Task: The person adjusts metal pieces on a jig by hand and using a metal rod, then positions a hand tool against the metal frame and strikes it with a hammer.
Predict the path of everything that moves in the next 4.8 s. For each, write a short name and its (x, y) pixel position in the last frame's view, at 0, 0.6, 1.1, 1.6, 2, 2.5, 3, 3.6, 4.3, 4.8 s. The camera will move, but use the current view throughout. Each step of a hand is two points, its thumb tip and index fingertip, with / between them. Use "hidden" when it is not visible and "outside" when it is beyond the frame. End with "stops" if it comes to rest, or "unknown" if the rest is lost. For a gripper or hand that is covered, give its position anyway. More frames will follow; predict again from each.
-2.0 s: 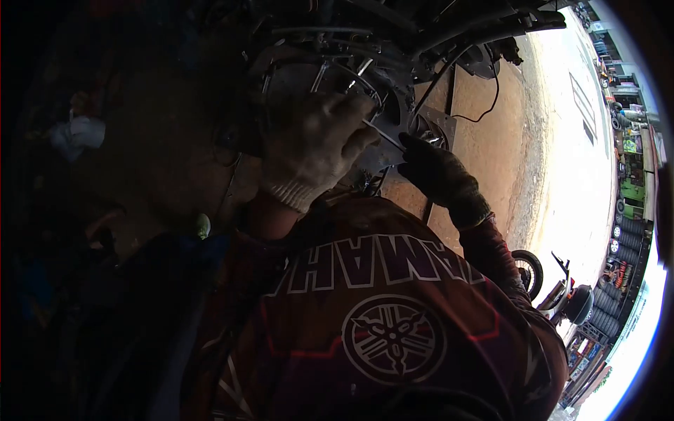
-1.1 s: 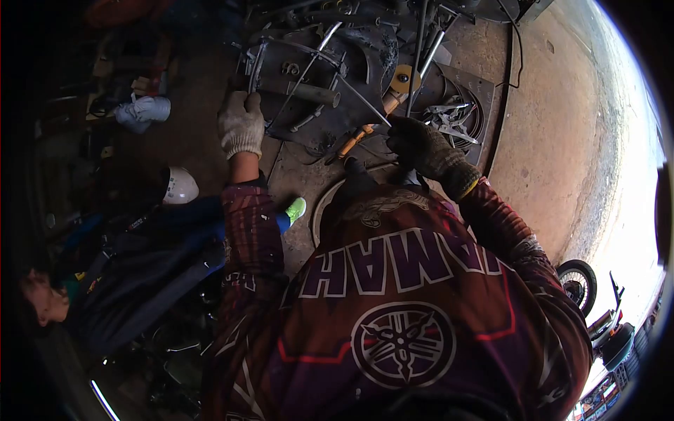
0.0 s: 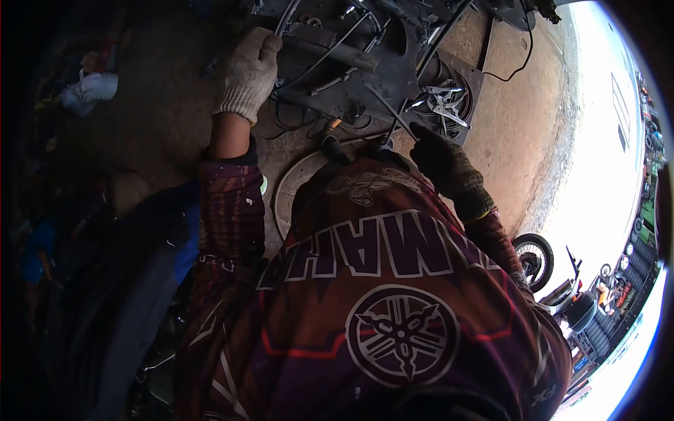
long screwdriver with black and yellow handle: (400, 121) (379, 125) (379, 125) (375, 128) (374, 130) (371, 128) (370, 127) (408, 115) (415, 80) (415, 75)
left hand: (276, 38)/(272, 38) (283, 42)/(275, 55) (285, 44)/(276, 59) (285, 42)/(276, 56) (282, 47)/(276, 54) (287, 42)/(276, 54) (284, 40)/(277, 54) (284, 44)/(277, 51) (277, 46)/(273, 55) (269, 48)/(259, 55)
right hand: (415, 151)/(416, 128) (391, 148)/(393, 125) (381, 150)/(385, 133) (375, 158)/(376, 137) (371, 152)/(380, 132) (364, 150)/(370, 133) (375, 155)/(374, 129) (413, 147)/(417, 120) (424, 105)/(422, 81) (427, 99)/(423, 77)

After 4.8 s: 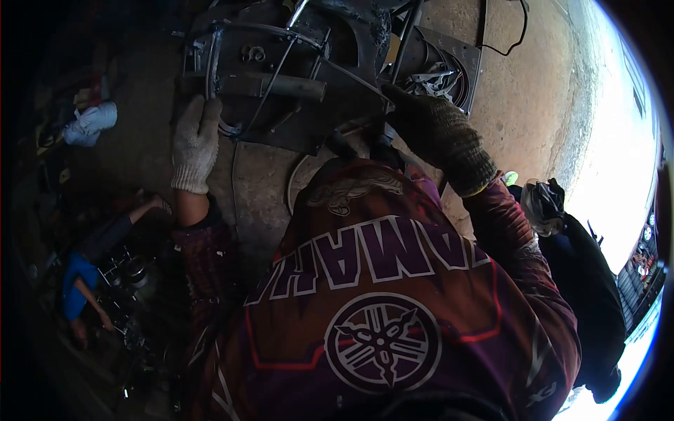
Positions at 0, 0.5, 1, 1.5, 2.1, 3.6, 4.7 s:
long screwdriver with black and yellow handle: (374, 89) (372, 93) (381, 93) (375, 88) (376, 91) (374, 95) (357, 97)
right hand: (391, 118)/(384, 89) (390, 119)/(384, 93) (392, 115)/(389, 90) (392, 110)/(385, 89) (388, 113)/(381, 86) (394, 132)/(382, 101) (379, 158)/(362, 128)

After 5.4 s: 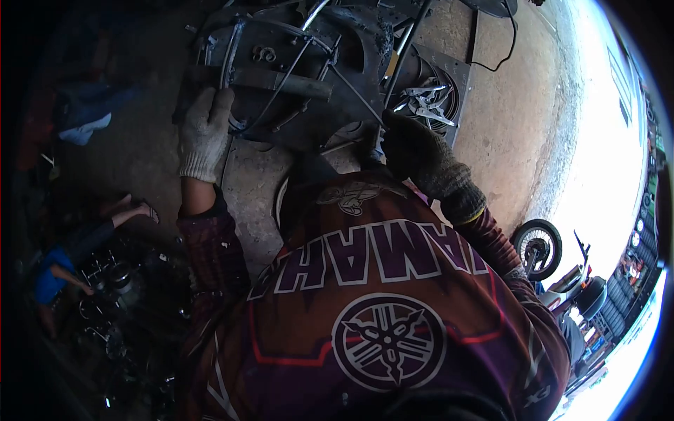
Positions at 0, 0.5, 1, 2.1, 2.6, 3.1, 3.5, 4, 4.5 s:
long screwdriver with black and yellow handle: (371, 111) (338, 123) (324, 121) (310, 100) (329, 114) (314, 102) (319, 110) (355, 123) (369, 112)
left hand: (228, 91)/(223, 98) (236, 100)/(224, 107) (234, 105)/(220, 112) (234, 107)/(219, 112) (236, 102)/(224, 109) (237, 104)/(225, 108) (237, 107)/(227, 109) (236, 105)/(226, 107) (237, 98)/(233, 102)
right hand: (389, 153)/(383, 116) (325, 170)/(348, 136) (302, 166)/(333, 135) (266, 146)/(309, 124) (306, 155)/(335, 124) (277, 148)/(318, 117) (284, 157)/(321, 128) (355, 167)/(367, 137) (386, 141)/(381, 117)

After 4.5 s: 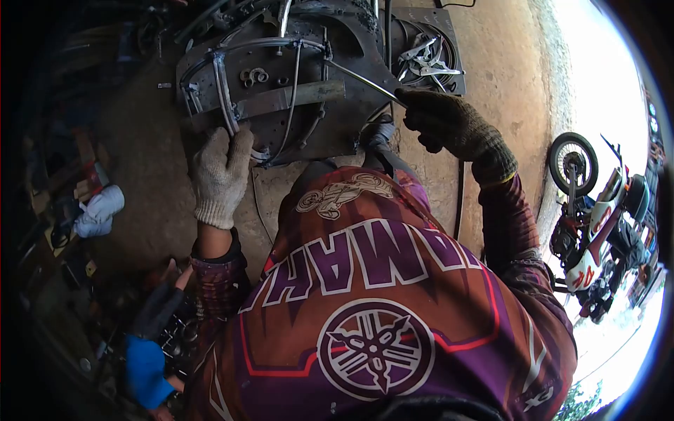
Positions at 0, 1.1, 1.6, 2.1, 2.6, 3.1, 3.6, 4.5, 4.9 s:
long screwdriver with black and yellow handle: (385, 94) (385, 76) (382, 75) (400, 74) (376, 88) (338, 104) (313, 93) (341, 90) (333, 90)
right hand: (415, 117)/(399, 95) (413, 88)/(391, 69) (409, 87)/(392, 69) (430, 102)/(416, 79) (407, 139)/(394, 97) (343, 165)/(351, 116) (301, 173)/(316, 113) (330, 164)/(327, 154) (332, 157)/(336, 104)

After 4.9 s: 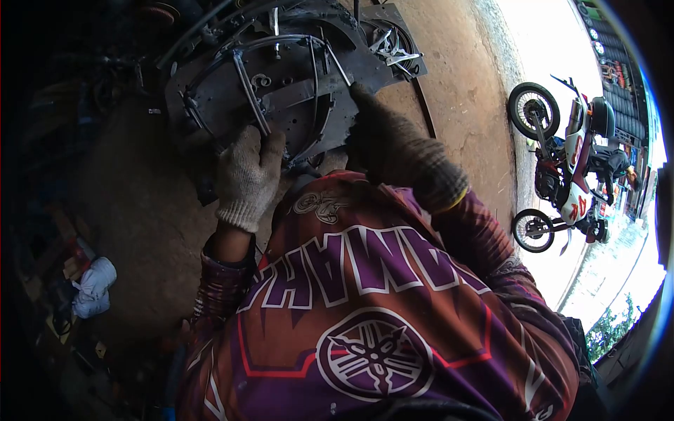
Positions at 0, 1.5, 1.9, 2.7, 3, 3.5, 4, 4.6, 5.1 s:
long screwdriver with black and yellow handle: (344, 78) (389, 89) (383, 68) (374, 61) (388, 66) (397, 48) (386, 66) (389, 62) (384, 69)
left hand: (279, 133)/(265, 148) (277, 131)/(265, 144) (271, 129)/(261, 138) (262, 132)/(249, 144) (265, 131)/(254, 142) (266, 129)/(254, 140) (263, 131)/(257, 142) (389, 71)/(375, 45) (398, 83)/(397, 66)
right hand: (356, 138)/(348, 91) (420, 110)/(405, 89) (413, 77)/(393, 65) (400, 67)/(383, 56) (413, 78)/(395, 65) (415, 57)/(399, 40) (411, 79)/(395, 65) (413, 76)/(391, 50) outside

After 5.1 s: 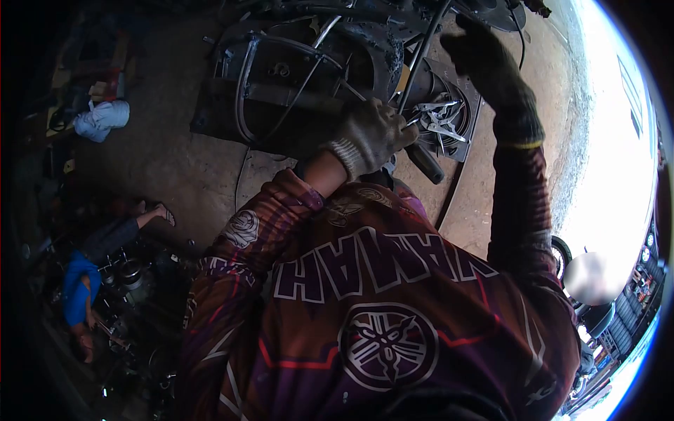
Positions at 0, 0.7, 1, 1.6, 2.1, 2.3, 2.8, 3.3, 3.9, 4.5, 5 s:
long screwdriver with black and yellow handle: (392, 124) (399, 130) (400, 130) (409, 127) (408, 126) (405, 124) (408, 123) (415, 124) (415, 123) (413, 122) (418, 129)
ball-peen hammer: hidden hidden (482, 138) (450, 219) (433, 210) (434, 211) (439, 209) (449, 219) (454, 211) (449, 207) (444, 212)
left hand: (395, 145)/(407, 129) (403, 149)/(406, 133) (401, 140)/(407, 129) (407, 140)/(418, 121) (409, 139)/(416, 121) (409, 141)/(414, 121) (410, 136)/(416, 117) (417, 138)/(422, 118) (419, 138)/(423, 116) (417, 137)/(420, 115) (427, 144)/(435, 126)
right hand: (431, 56)/(423, 28) (371, 15)/(394, 9) (473, 160)/(473, 140) (465, 210)/(448, 187) (460, 194)/(445, 178) (459, 196)/(444, 180) (462, 188)/(444, 173) (477, 203)/(462, 185) (487, 198)/(469, 178) (470, 192)/(452, 175) (464, 193)/(449, 183)

